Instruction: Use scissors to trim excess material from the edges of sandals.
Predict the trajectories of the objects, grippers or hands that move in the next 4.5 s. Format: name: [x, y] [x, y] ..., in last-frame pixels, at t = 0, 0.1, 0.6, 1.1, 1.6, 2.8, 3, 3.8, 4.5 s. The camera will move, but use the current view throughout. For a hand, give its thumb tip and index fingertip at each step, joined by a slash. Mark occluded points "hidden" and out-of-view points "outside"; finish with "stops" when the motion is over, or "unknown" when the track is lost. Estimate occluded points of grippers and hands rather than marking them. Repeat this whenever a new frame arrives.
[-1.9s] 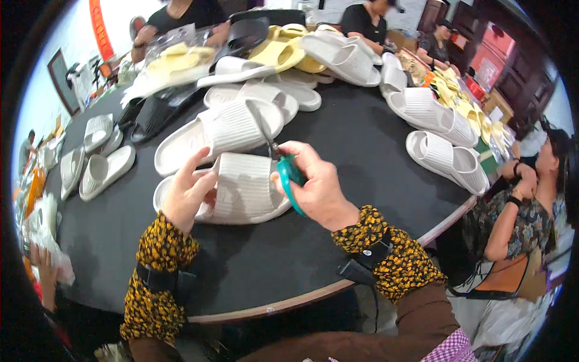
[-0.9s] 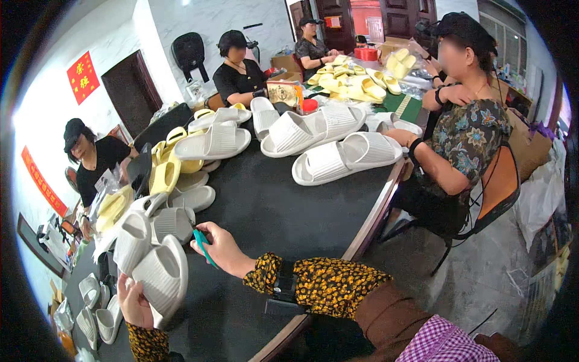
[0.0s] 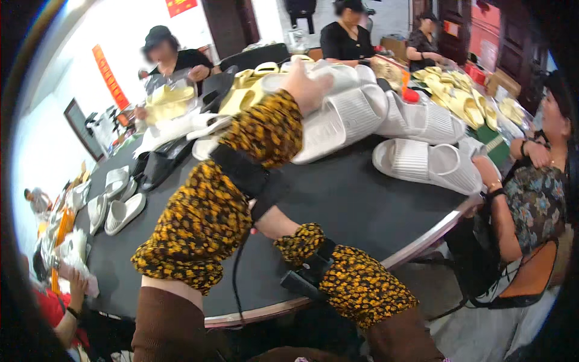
teal-handled scissors: [240, 190] [238, 192] [229, 203] [253, 188] [261, 186] [235, 210] [226, 217] [149, 221] [149, 221]
black flask with red band: hidden hidden hidden hidden outside outside outside [143, 291] [220, 220]
pair of light grey ribbed sandals: [339, 109] [334, 108] [332, 121] stops
left hand: [318, 85]/[304, 73] [330, 113]/[320, 88] [212, 251]/[218, 236] [122, 335]/[124, 330] outside outside outside [132, 308]/[109, 273] [236, 293]/[225, 232]
right hand: [223, 203]/[223, 208] [222, 213]/[223, 216] [240, 205]/[242, 195] [252, 193]/[254, 178] [261, 191]/[262, 176] [252, 207]/[237, 193] [250, 213]/[234, 196] [202, 275]/[175, 221] [170, 259]/[183, 174]

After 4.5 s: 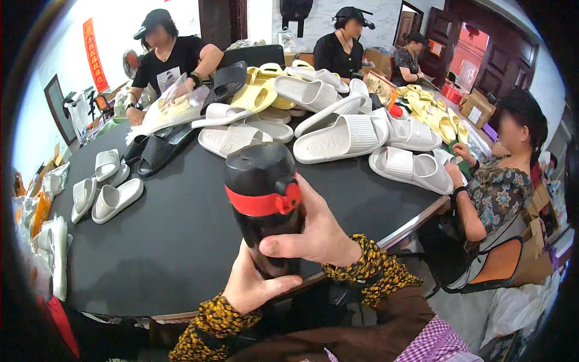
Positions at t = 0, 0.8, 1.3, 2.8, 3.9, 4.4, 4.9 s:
black flask with red band: [269, 215] [258, 231] [259, 292] [201, 283] [184, 274] [172, 261] [162, 262]
left hand: [296, 282]/[275, 227] [287, 291]/[267, 238] [259, 282]/[240, 237] [200, 282]/[178, 239] [177, 275]/[143, 226] [162, 259]/[126, 209] [154, 260]/[109, 211]
right hand: [263, 257]/[258, 170] [255, 274]/[236, 169] [283, 322]/[220, 166] unknown

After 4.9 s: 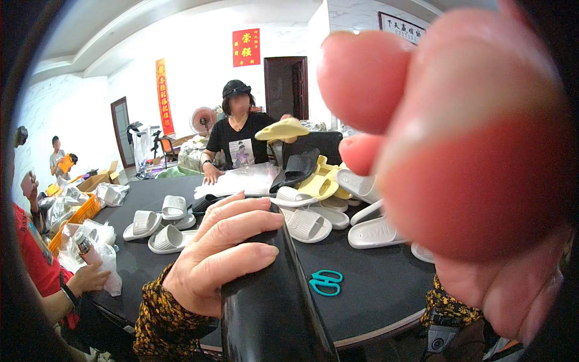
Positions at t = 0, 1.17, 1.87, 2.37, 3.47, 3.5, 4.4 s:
black flask with red band: [270, 297] [304, 359] [300, 359] [293, 325] [292, 313] [291, 312] [231, 358]
left hand: [276, 291]/[274, 251] [292, 345]/[303, 336] [301, 340]/[311, 332] [305, 361]/[288, 319] [302, 350]/[288, 314] [302, 350]/[287, 313] outside/[185, 321]

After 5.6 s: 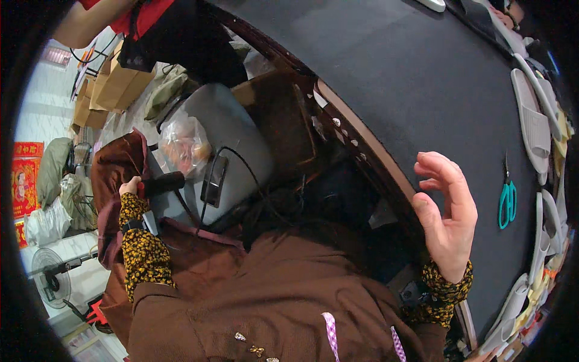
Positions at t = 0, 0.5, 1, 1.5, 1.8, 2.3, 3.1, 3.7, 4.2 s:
black flask with red band: [161, 185] [173, 193] [171, 193] [165, 194] [165, 194] [138, 202] hidden hidden hidden
left hand: [139, 176]/[137, 183] [141, 190]/[143, 196] [147, 181]/[145, 196] [142, 187]/[131, 201] [138, 188]/[128, 200] [155, 137]/[155, 136] [344, 66]/[352, 72] [546, 236]/[551, 239] unknown
right hand: [415, 196]/[429, 158] [414, 191]/[425, 156] [418, 193]/[429, 157] [417, 192]/[429, 156] [414, 193]/[429, 156] [424, 195]/[437, 158] [483, 233]/[500, 207] [512, 224]/[525, 209] [514, 223]/[528, 203]

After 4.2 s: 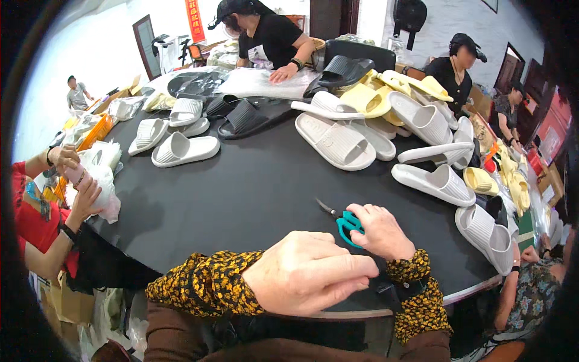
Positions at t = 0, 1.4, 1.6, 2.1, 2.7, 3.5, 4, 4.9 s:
teal-handled scissors: [345, 222] [342, 223] [344, 221] [352, 220] [353, 211] [356, 214] [373, 201] [377, 193]
pair of light grey ribbed sandals: [185, 145] [185, 145] [185, 145] [185, 145] [182, 145] [186, 147] [233, 174] [284, 210]
right hand: [355, 232]/[353, 209] [345, 229]/[334, 217] [344, 230]/[334, 216] [349, 220]/[338, 212] [349, 218]/[339, 205] [351, 219]/[341, 207] [370, 203]/[360, 190] [376, 195]/[372, 183]

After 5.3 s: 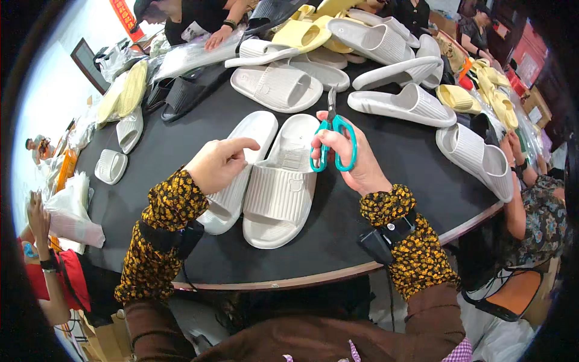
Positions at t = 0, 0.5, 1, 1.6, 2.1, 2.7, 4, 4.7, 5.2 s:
teal-handled scissors: [332, 130] [334, 130] [326, 133] [305, 158] [294, 164] [296, 166] [300, 151] [300, 152] [305, 148]
pair of light grey ribbed sandals: [260, 178] [259, 176] [216, 169] [228, 120] [232, 120] [227, 119] [244, 126] stops
left hand: [240, 163]/[254, 150] [259, 188]/[267, 162] [204, 159]/[202, 158] [221, 136]/[218, 115] [217, 143]/[207, 119] [211, 144]/[199, 120] [229, 151]/[226, 132] [231, 152]/[232, 133] [232, 153]/[233, 133]
right hand: [325, 133]/[319, 118] [326, 131]/[319, 119] [319, 137]/[308, 123] [295, 172]/[288, 148] [298, 177]/[294, 150] [298, 178]/[299, 149] [305, 167]/[307, 131] [302, 162]/[307, 131] [302, 161]/[309, 128]

